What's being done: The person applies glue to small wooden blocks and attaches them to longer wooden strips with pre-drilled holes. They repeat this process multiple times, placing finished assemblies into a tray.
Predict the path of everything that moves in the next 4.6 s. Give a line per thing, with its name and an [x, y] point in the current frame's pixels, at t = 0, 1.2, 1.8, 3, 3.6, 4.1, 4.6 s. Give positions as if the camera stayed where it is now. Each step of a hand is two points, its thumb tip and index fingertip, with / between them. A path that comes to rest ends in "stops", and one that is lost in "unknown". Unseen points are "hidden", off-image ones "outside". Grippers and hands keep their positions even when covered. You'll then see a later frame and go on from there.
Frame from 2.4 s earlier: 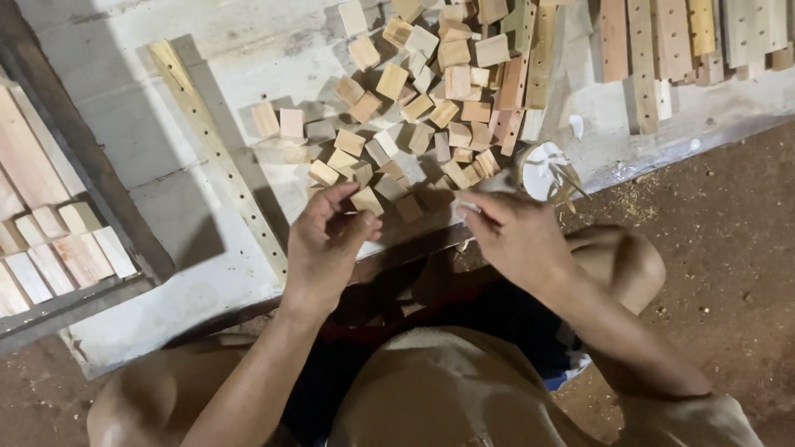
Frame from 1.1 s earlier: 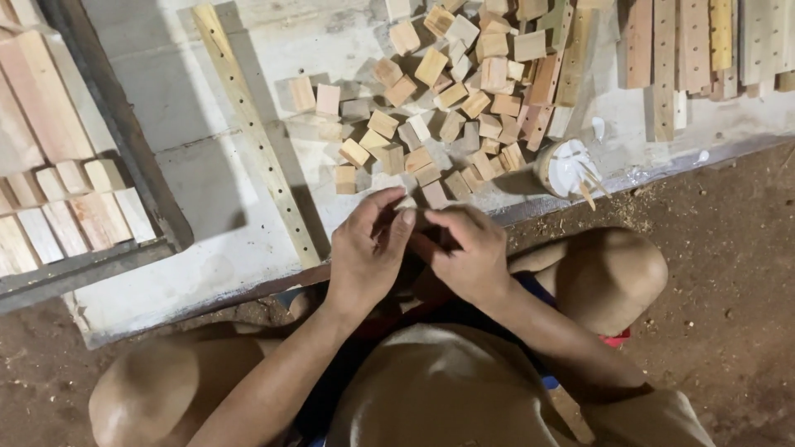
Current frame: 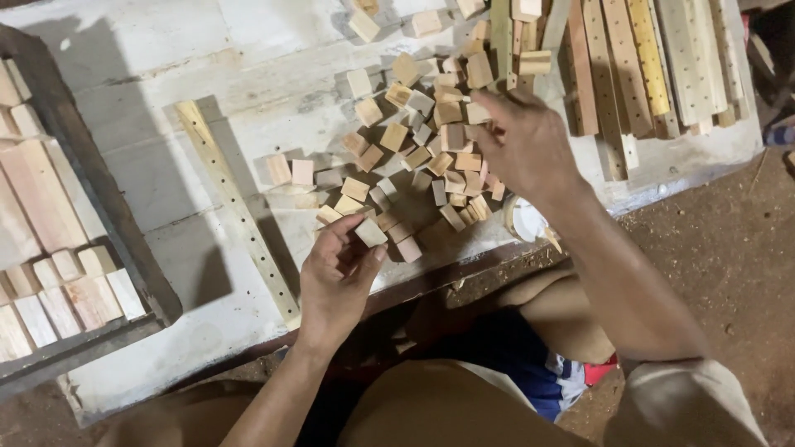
pale wooden block: [370, 232] [324, 218] [312, 230] [375, 301] [490, 279] [514, 266] [517, 264]
pale grey-green wooden block: [364, 25] [364, 25] [358, 61] [398, 262] [405, 262] stops
left hand: [384, 252]/[365, 217] [348, 229]/[329, 198] [341, 236]/[319, 204] [383, 302]/[370, 268] [482, 287]/[471, 249] [500, 270]/[490, 241] [500, 260]/[492, 234]
right hand: [476, 125]/[469, 97] [370, 39]/[378, 35] [341, 78]/[349, 57] [406, 267]/[410, 258] [546, 243]/[552, 223] [566, 243]/[567, 248] [575, 235]/[566, 236]

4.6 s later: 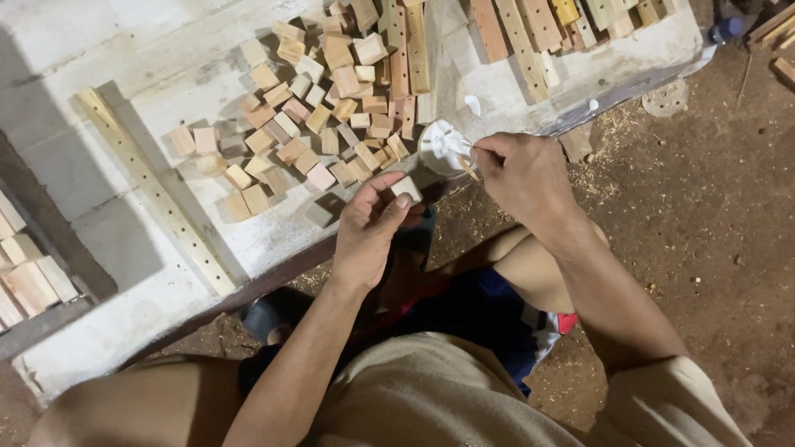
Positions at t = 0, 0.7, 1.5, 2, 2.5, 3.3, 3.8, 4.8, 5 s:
pale wooden block: [406, 190] [418, 205] [414, 216] [409, 220] [290, 229] [284, 236] stops
pale grey-green wooden block: [320, 215] [320, 215] [320, 215] [320, 215] [320, 215] [341, 208] [402, 193] [390, 216] [385, 217]
thin glue applicator stick: [462, 144] [442, 199] [442, 227] [439, 204] [452, 168] [457, 149] [443, 181] [413, 203] [413, 214]
left hand: [404, 195]/[398, 172] [405, 208]/[421, 180] [400, 218]/[417, 188] [395, 224]/[411, 191] [292, 239]/[278, 227] [356, 220]/[332, 204] [411, 210]/[394, 174] [396, 234]/[382, 196] [391, 235]/[377, 197]
right hand: [479, 159]/[472, 162] [458, 212]/[452, 200] [453, 236]/[449, 227] [460, 218]/[456, 208] [448, 182]/[450, 172] [472, 164]/[463, 164] [464, 187]/[454, 184] [426, 216]/[419, 208] [426, 224]/[422, 219]

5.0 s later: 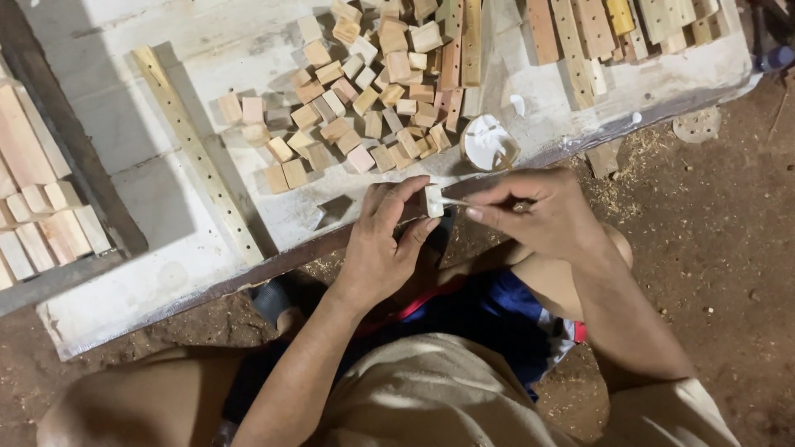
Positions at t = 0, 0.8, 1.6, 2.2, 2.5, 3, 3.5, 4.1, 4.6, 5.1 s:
pale grey-green wooden block: [434, 200] [425, 196] [382, 220] [358, 195] [346, 203] [346, 203] [346, 203] [339, 185] [281, 194] [302, 205]
thin glue applicator stick: [456, 202] [503, 150] [502, 156] [502, 156] [502, 156] [502, 156] [502, 156] hidden hidden hidden
long pale wooden strip with drilled holes: [199, 155] [199, 155] [199, 155] [199, 155] [193, 140] [240, 215] [297, 247] [295, 231] [311, 236] [328, 223]
left hand: [435, 219]/[427, 179] [428, 213]/[415, 172] [392, 242]/[370, 206] [262, 217]/[234, 205] [254, 217]/[243, 220] [262, 236]/[261, 215] [279, 239]/[287, 220] [269, 226]/[265, 179] [291, 231]/[292, 192] [307, 226]/[290, 177]
right hand: [471, 212]/[468, 207] [518, 167]/[510, 154] [400, 236]/[384, 204] [372, 220]/[365, 183] [355, 224]/[356, 202] [327, 283]/[330, 273] [372, 217]/[350, 183] [331, 222]/[356, 170] [283, 217]/[298, 186] [311, 229]/[327, 198]

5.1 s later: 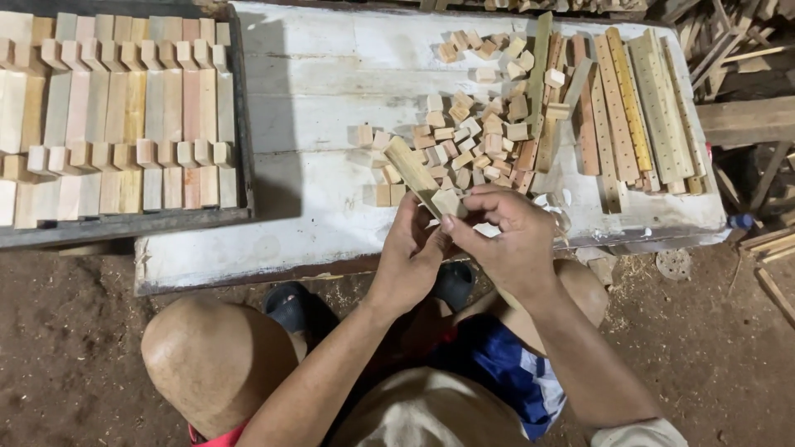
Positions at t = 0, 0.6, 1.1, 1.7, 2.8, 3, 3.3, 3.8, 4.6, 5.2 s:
pale grey-green wooden block: [446, 202] [420, 204] [414, 202] [411, 200] [410, 198] [402, 198] [402, 198] [398, 197] [405, 210] [408, 264]
long pale wooden strip with drilled holes: [453, 223] [433, 217] [428, 215] [423, 214] [422, 214] [419, 214] [420, 218] [418, 220] [422, 253] [387, 199]
left hand: [444, 218]/[439, 182] [435, 209]/[428, 177] [429, 209]/[423, 179] [430, 208]/[412, 168] [429, 209]/[408, 170] [423, 206]/[412, 177] [411, 204]/[408, 176] [410, 204]/[409, 177] [420, 207]/[423, 206] [321, 190]/[330, 185]
right hand: [442, 223]/[464, 203] [438, 213]/[446, 204] [430, 211]/[436, 213] [419, 208]/[428, 211] [421, 210]/[427, 214] [414, 212]/[422, 217] [418, 219]/[423, 214] [412, 218]/[418, 198] [409, 230]/[412, 230] [429, 205]/[417, 207]

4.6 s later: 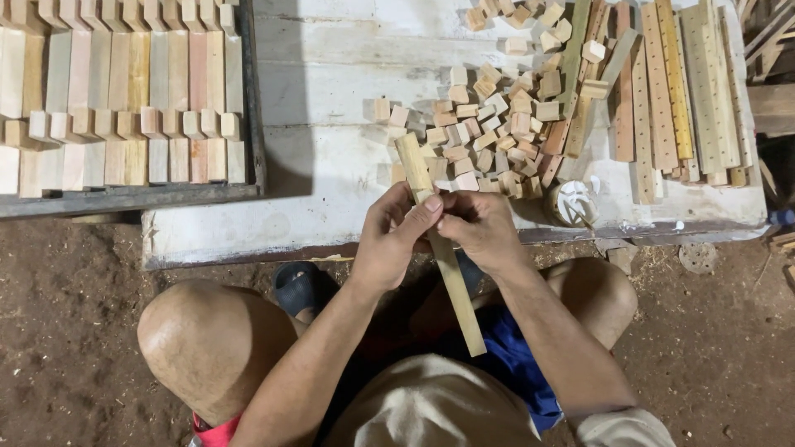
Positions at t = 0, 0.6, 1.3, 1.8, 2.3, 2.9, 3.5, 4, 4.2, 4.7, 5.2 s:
pale wooden block: hidden hidden hidden [422, 220] [443, 175] [423, 191] [412, 198] stops
pale grey-green wooden block: [425, 197] [426, 255] [427, 324] [437, 300] [468, 288] hidden hidden hidden hidden hidden hidden
long pale wooden strip with drilled holes: [441, 245] [406, 185] [408, 257] [389, 232] [427, 232] [433, 220] stops
left hand: [442, 196]/[444, 194] [336, 174]/[346, 167] [402, 199]/[400, 210] [363, 186]/[364, 188] [404, 206]/[402, 182] [413, 208]/[402, 159] [426, 204]/[411, 173] [424, 200]/[409, 172] [429, 203]/[417, 172] [426, 203]/[413, 171] [421, 203]/[412, 176]
right hand: [428, 219]/[431, 218] [450, 192]/[438, 195] [403, 221]/[414, 239] [433, 236]/[431, 213] [435, 198]/[441, 182] [415, 206]/[434, 196] [428, 208]/[433, 217] [421, 203]/[427, 213] [426, 207]/[434, 221] [421, 209]/[428, 218] [414, 209]/[424, 220]

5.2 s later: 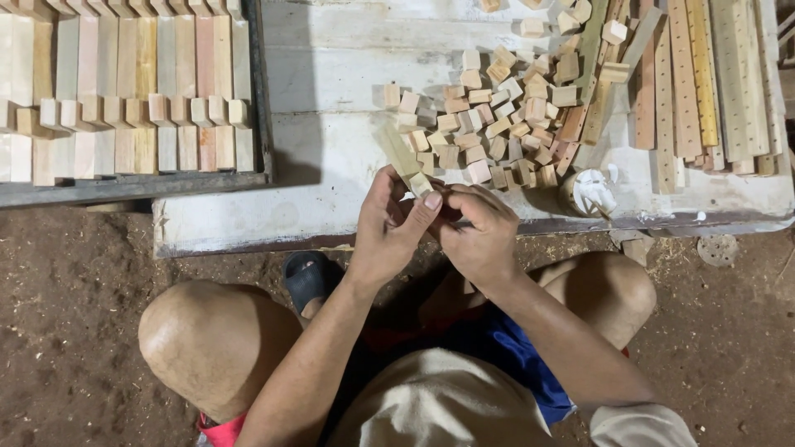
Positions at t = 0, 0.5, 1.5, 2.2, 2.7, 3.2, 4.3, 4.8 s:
pale grey-green wooden block: hidden hidden [468, 283] [456, 309] [458, 306] [460, 320] [423, 316] [426, 318]
long pale wooden strip with drilled holes: [437, 212] [432, 212] [435, 225] [431, 237] [432, 236] [431, 249] stops
left hand: [429, 191]/[420, 164] [423, 193]/[419, 164] [424, 189]/[418, 172] [430, 182]/[429, 179] [418, 184]/[412, 174] [384, 191]/[378, 140] [424, 212]/[417, 192] [426, 213]/[420, 193]
right hand: [423, 197]/[433, 208] [431, 198]/[440, 210] [433, 204]/[433, 183] [420, 218]/[415, 212] [419, 201]/[423, 208] [417, 201]/[427, 211] [429, 209]/[430, 164] [432, 206]/[430, 166]

